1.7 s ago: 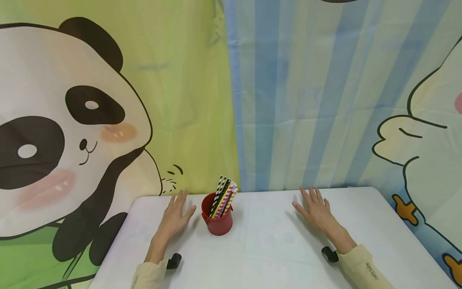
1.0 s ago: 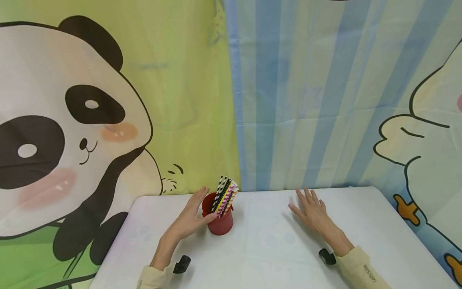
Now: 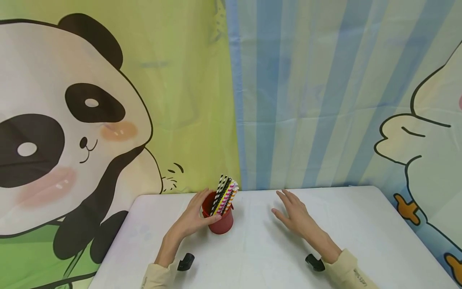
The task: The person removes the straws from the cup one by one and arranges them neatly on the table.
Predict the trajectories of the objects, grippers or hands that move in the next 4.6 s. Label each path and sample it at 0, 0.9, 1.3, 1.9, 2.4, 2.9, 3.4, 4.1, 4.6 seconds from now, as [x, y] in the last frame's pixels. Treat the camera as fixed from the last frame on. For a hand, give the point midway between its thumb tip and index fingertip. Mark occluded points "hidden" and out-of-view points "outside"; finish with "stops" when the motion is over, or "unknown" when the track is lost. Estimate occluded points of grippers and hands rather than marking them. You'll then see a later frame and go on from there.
red and white striped straw: hidden hidden hidden hidden [228, 201] [229, 200] [235, 191] [250, 177] [260, 178]
right hand: [274, 202] [254, 200] [241, 201] [229, 203] [227, 203] [227, 202] [234, 192] [252, 176] [259, 171]

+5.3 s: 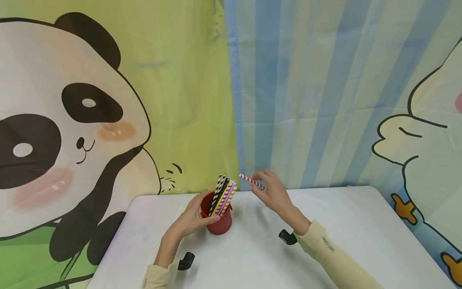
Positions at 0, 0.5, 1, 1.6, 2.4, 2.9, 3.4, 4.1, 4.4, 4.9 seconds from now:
red and white striped straw: [256, 184] [261, 189] [263, 194] stops
right hand: [251, 184] [251, 190] [252, 196] [253, 197] [252, 198] [252, 198] [253, 198] [252, 198] [249, 198] [242, 200]

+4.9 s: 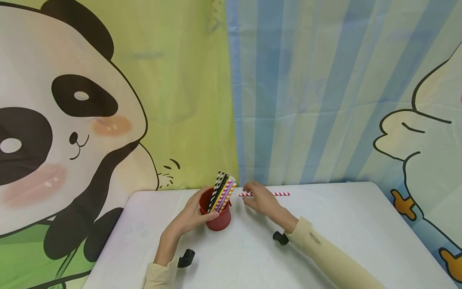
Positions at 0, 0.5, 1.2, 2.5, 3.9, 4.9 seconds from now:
orange and white striped straw: [226, 199] [226, 199] [226, 199] [226, 199] [242, 182] [255, 175]
right hand: [241, 196] [233, 200] [226, 202] [227, 198] [246, 178] [256, 171]

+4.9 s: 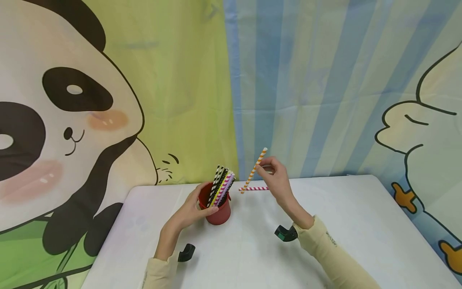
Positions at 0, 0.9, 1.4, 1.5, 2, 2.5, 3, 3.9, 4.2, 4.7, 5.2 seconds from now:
orange and white striped straw: [254, 170] [261, 185] [264, 194] stops
right hand: [256, 167] [255, 186] [253, 191] [254, 193] [253, 195] [252, 195] [254, 194] [255, 195] [254, 194] [246, 193] [237, 190]

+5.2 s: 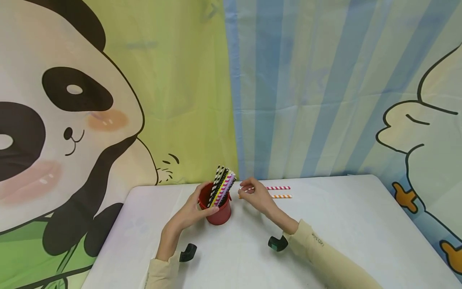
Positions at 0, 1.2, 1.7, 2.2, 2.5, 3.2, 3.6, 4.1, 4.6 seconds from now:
lilac straw: [224, 191] [224, 191] [224, 191] [224, 191] [225, 191] [225, 191] [227, 186] [229, 182] [235, 176]
right hand: [238, 190] [224, 193] [224, 192] [224, 190] [223, 190] [224, 189] [226, 184] [230, 179] [238, 171]

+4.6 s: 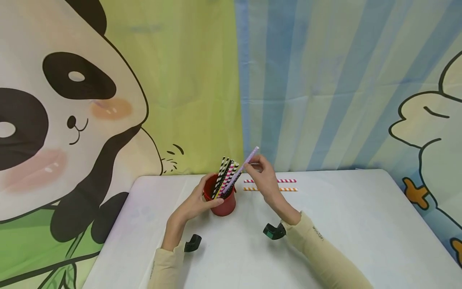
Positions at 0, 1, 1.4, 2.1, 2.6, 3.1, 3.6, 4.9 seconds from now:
lilac straw: [241, 169] [258, 158] [259, 164] [260, 170] [265, 177] [267, 182] [268, 190] [270, 196]
right hand: [244, 164] [259, 153] [259, 157] [255, 172] [259, 177] [258, 184] [258, 191] [256, 195]

